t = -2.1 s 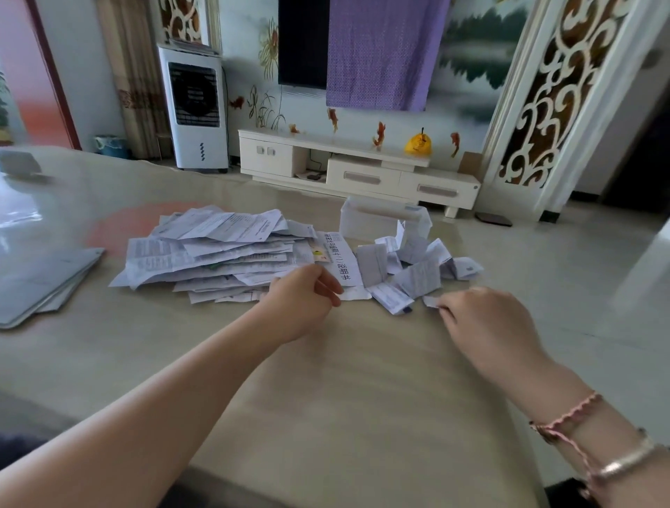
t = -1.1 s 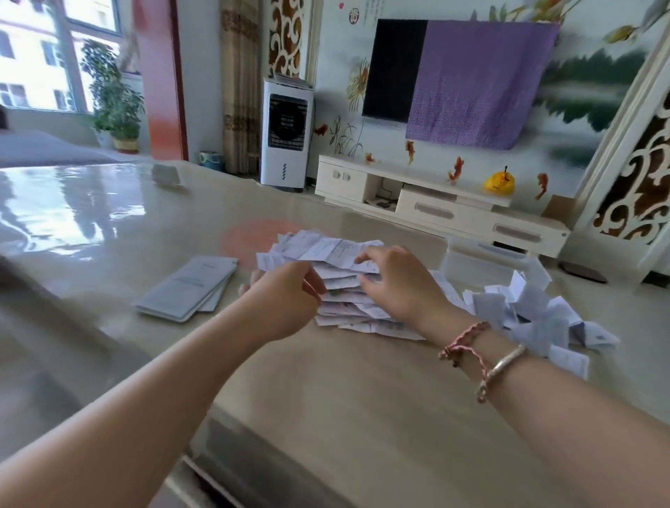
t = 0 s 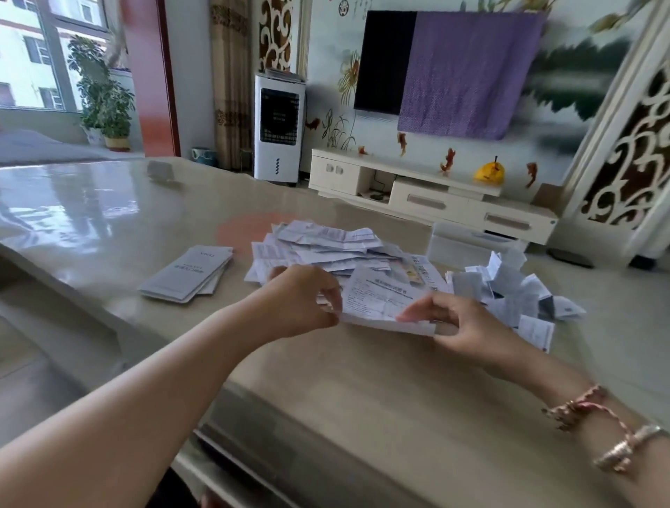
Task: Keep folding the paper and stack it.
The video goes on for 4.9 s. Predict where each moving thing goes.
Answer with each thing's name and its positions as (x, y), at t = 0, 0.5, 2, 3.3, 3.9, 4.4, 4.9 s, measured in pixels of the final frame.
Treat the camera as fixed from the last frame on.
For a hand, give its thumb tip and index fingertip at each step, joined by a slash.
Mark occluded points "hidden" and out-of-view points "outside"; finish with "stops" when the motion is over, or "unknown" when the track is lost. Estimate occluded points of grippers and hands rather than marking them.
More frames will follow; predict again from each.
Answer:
white leaflet with blank back: (385, 302) (413, 328) (413, 360) (417, 343) (404, 344) (413, 344) (400, 345)
left hand: (342, 314)/(343, 309) (387, 318)/(380, 314) (425, 369)/(422, 337) (423, 340)/(396, 344) (403, 330)/(383, 310) (404, 329)/(404, 319) (399, 339)/(385, 322)
right hand: (421, 338)/(406, 322) (445, 309)/(439, 330) (427, 349)/(453, 326) (440, 336)/(450, 346) (419, 330)/(433, 314) (439, 344)/(442, 316) (427, 358)/(413, 340)

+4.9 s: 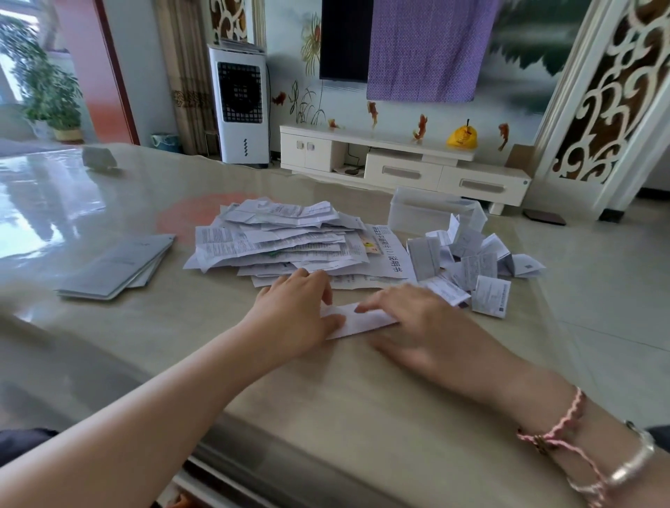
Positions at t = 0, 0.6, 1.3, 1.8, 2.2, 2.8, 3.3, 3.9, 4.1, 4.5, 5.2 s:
white leaflet with blank back: (356, 318) (376, 324) (391, 315) (388, 314) (390, 318) (391, 316) (435, 258) (515, 284) (518, 279) stops
left hand: (346, 312)/(332, 296) (342, 312)/(368, 312) (388, 317)/(371, 302) (386, 315)/(380, 295) (386, 315)/(383, 290) (379, 309)/(383, 295) (361, 256)/(374, 258) (392, 272)/(404, 271) (391, 273)/(404, 272) (377, 264)/(391, 263) (204, 237)/(224, 239)
right hand: (372, 329)/(358, 312) (398, 341)/(401, 339) (387, 324)/(412, 314) (389, 340)/(400, 316) (400, 318)/(422, 303) (390, 334)/(391, 302) (452, 257)/(442, 250) (538, 300)/(511, 286) (560, 310)/(516, 284) (541, 282)/(504, 260) (275, 216)/(274, 200)

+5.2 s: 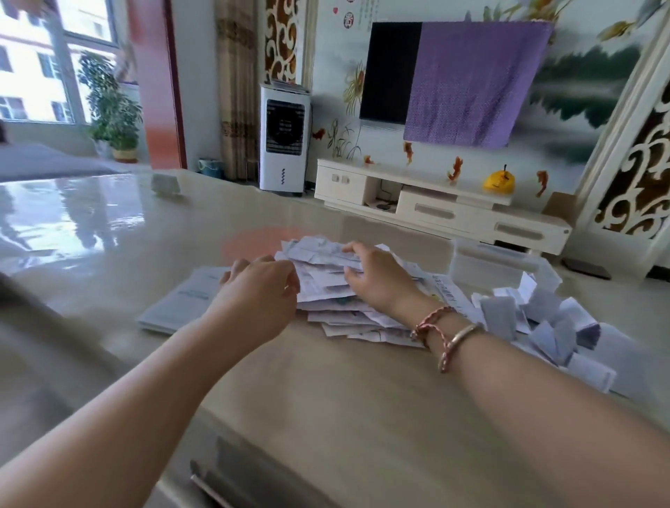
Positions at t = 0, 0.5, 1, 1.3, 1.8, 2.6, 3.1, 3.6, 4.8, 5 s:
small creased white leaflet: hidden (313, 274) (335, 301) (362, 325) (417, 362) (411, 374) (410, 376) (420, 376) (452, 374) (445, 388)
left hand: (283, 281)/(299, 284) (265, 277)/(283, 275) (286, 289)/(305, 274) (324, 302)/(353, 302) (408, 387)/(404, 364) (393, 361)/(374, 366) (399, 358)/(391, 327) (411, 378)/(398, 361) (416, 381)/(422, 376) (412, 385)/(421, 388)
right hand: (346, 263)/(343, 245) (314, 272)/(323, 250) (338, 323)/(334, 302) (398, 337)/(386, 339) (432, 378)/(439, 374) (418, 352)/(445, 365) (416, 349)/(439, 354) (447, 377)/(462, 352) (443, 381)/(442, 373) (445, 399)/(439, 394)

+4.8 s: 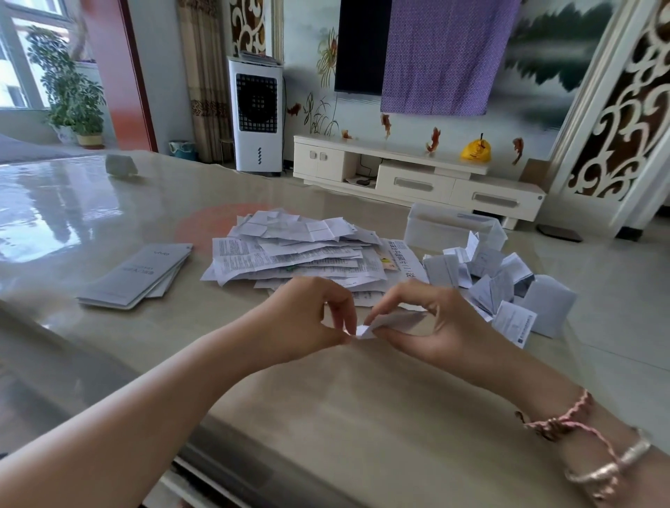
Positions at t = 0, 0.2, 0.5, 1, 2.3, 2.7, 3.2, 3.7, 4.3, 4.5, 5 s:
small creased white leaflet: (381, 325) (378, 340) (367, 335) (361, 337) (388, 342) (378, 343) (449, 311) stops
leaflet with green header: hidden hidden hidden hidden hidden hidden hidden hidden hidden (275, 233) (336, 309)
left hand: (353, 335)/(358, 329) (350, 339)/(358, 342) (354, 346)/(350, 337) (350, 322)/(348, 318) (366, 334)/(352, 325) (362, 347)/(354, 329) (344, 295)/(343, 299) (303, 273)/(310, 279) (225, 261)/(233, 264) (220, 256)/(231, 262) (309, 325)/(306, 308)
right hand: (372, 331)/(369, 324) (375, 348)/(369, 344) (372, 328)/(386, 329) (361, 328)/(371, 325) (397, 332)/(405, 304) (382, 350)/(372, 342) (463, 308)/(451, 311) (446, 275)/(411, 274) (281, 243)/(289, 219) (278, 237)/(285, 239) (361, 317)/(344, 316)

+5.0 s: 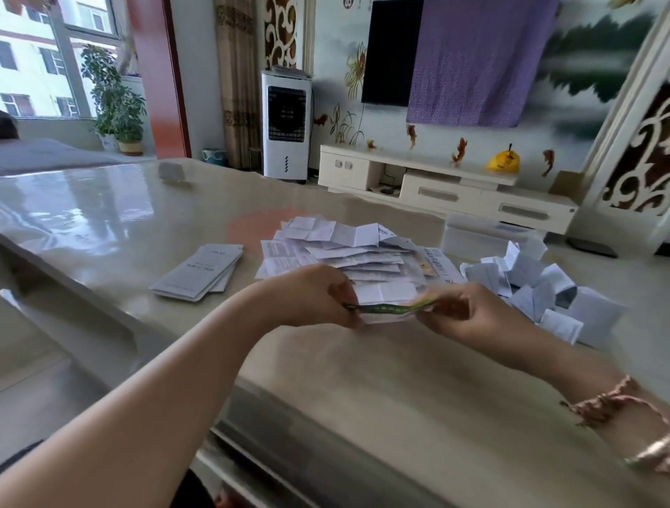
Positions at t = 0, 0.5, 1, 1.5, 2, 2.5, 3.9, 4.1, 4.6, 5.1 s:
leaflet with green header: (388, 309) (405, 329) (401, 339) (405, 341) (399, 322) (399, 325) (399, 328) (396, 328) (406, 334) (401, 339)
left hand: (363, 323)/(358, 307) (382, 344)/(374, 327) (389, 347)/(385, 326) (409, 368)/(396, 330) (384, 315)/(366, 310) (386, 317)/(371, 298) (391, 321)/(375, 318) (371, 316)/(378, 313) (399, 335)/(382, 322) (384, 333)/(395, 331)
right hand: (413, 317)/(397, 315) (418, 320)/(429, 329) (406, 339)/(414, 321) (422, 355)/(409, 341) (404, 313)/(421, 319) (385, 324)/(400, 289) (420, 333)/(403, 329) (433, 339)/(406, 329) (408, 344)/(398, 325) (415, 337)/(410, 335)

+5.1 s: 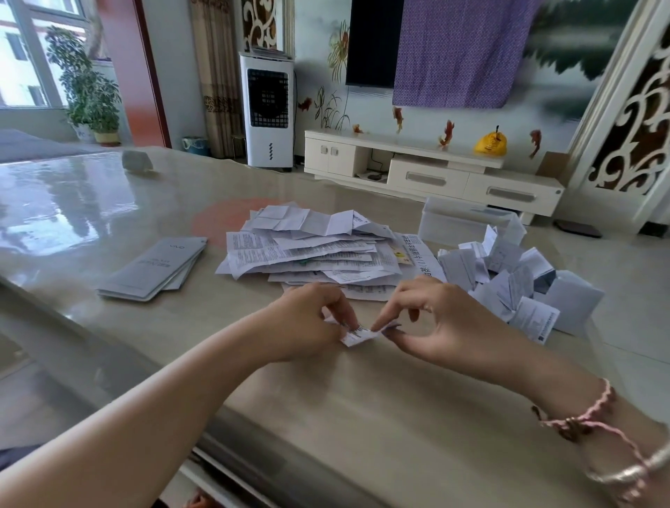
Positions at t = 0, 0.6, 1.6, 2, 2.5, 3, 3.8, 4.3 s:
leaflet with green header: (365, 334) (346, 327) (351, 318) (523, 257) (578, 301) (535, 320) (538, 317) (540, 315)
left hand: (349, 328)/(360, 325) (339, 325)/(339, 313) (345, 320)/(350, 312) (400, 271)/(398, 275) (420, 285)/(416, 289) (422, 289)/(419, 292) (383, 273)/(383, 276) (257, 256)/(260, 261)
right hand: (379, 331)/(373, 330) (342, 323)/(359, 323) (370, 326)/(357, 326) (540, 274)/(533, 265) (613, 329)/(607, 323) (546, 328)/(525, 310) (490, 275)/(459, 280) (300, 233)/(304, 211)

